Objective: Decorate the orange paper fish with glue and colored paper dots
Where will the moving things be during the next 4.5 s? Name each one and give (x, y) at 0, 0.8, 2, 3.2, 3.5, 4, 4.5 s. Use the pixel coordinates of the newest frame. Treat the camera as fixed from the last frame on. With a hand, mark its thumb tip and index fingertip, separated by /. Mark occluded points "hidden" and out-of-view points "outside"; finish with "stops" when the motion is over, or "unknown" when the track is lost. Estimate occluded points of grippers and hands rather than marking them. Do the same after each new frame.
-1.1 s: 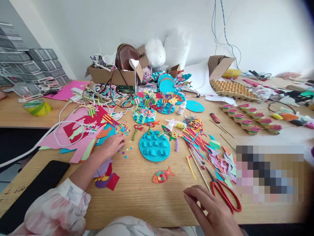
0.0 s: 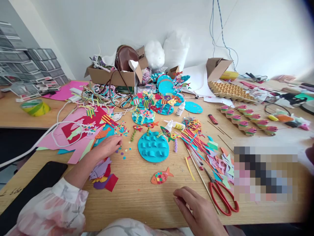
yellow paper dot: hidden (117, 142) (130, 153) (131, 157) (131, 156) (159, 160) hidden
left hand: (118, 146)/(120, 147) (116, 145)/(119, 140) (132, 153)/(132, 151) (133, 156)/(133, 152) (133, 156)/(133, 153) (130, 158)/(130, 154) (128, 161)/(130, 159)
right hand: (177, 197)/(173, 200) (171, 193)/(167, 197) (133, 156)/(130, 156) (135, 158)/(133, 160) (135, 158)/(133, 160) (159, 161)/(159, 164) (170, 181)/(167, 184)

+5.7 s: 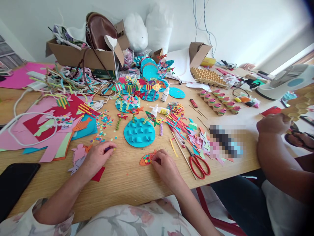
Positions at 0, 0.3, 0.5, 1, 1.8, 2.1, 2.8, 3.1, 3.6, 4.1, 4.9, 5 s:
left hand: (114, 150)/(116, 149) (112, 149)/(116, 151) (112, 148)/(115, 150) (136, 170)/(143, 168) (140, 171)/(145, 168) (140, 170)/(145, 168) (140, 170)/(145, 168) (140, 170)/(145, 168) (140, 170)/(145, 168) (140, 170)/(145, 168) (136, 167)/(143, 167) (127, 160)/(133, 162)
right hand: (156, 162)/(153, 164) (156, 160)/(154, 163) (156, 161)/(154, 163) (156, 160)/(154, 163) (156, 160)/(153, 162) (155, 159)/(153, 162) (156, 159)/(154, 161) (157, 157)/(155, 159) (155, 158)/(151, 160) (154, 157)/(151, 159) (162, 156)/(160, 159) (164, 159)/(163, 163)

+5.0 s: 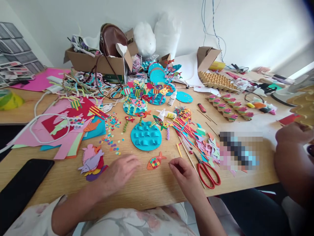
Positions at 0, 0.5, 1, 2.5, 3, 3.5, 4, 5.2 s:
left hand: (133, 163)/(140, 165) (114, 153)/(117, 154) (118, 153)/(118, 155) (104, 138)/(105, 141) (109, 148)/(112, 148) (113, 149)/(115, 151) (112, 146)/(115, 150) (125, 152)/(125, 149)
right hand: (171, 164)/(169, 168) (170, 171)/(167, 176) (171, 171)/(168, 175) (170, 169)/(168, 174) (170, 169)/(167, 175) (176, 167)/(173, 171) (176, 168)/(173, 172) (164, 163)/(161, 167)

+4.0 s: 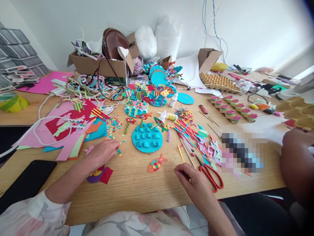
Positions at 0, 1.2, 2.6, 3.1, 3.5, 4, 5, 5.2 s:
purple paper dot: hidden (126, 153) (158, 161) hidden hidden hidden hidden hidden
left hand: (114, 148)/(116, 151) (126, 153)/(126, 151) (148, 174)/(152, 174) stops
right hand: (177, 171)/(175, 174) (165, 166)/(163, 170) (163, 163)/(160, 166) (161, 163)/(159, 167) (161, 163)/(159, 166) (162, 163)/(160, 165) (161, 162)/(156, 163) (161, 162)/(156, 164)

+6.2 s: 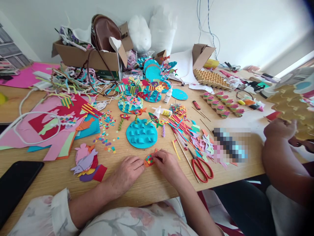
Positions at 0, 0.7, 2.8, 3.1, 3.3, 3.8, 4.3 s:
right hand: (156, 158)/(151, 159) (162, 158)/(164, 165) (171, 166)/(171, 169) stops

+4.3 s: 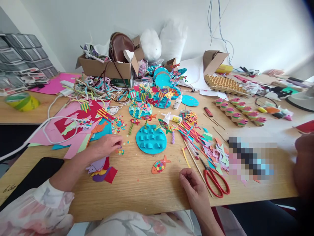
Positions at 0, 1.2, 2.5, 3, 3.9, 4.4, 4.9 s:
red-handled scissors: (212, 177) (212, 177) (222, 179) (266, 182) (235, 150) (249, 150) (286, 154)
left hand: (120, 144)/(119, 148) (114, 128)/(117, 130) (137, 154)/(140, 156) unknown
right hand: (180, 174)/(181, 178) (179, 175)/(179, 180) (223, 184)/(223, 184) (250, 178)/(254, 178) (236, 158)/(233, 152) (245, 153)/(245, 151) (274, 151)/(280, 151)

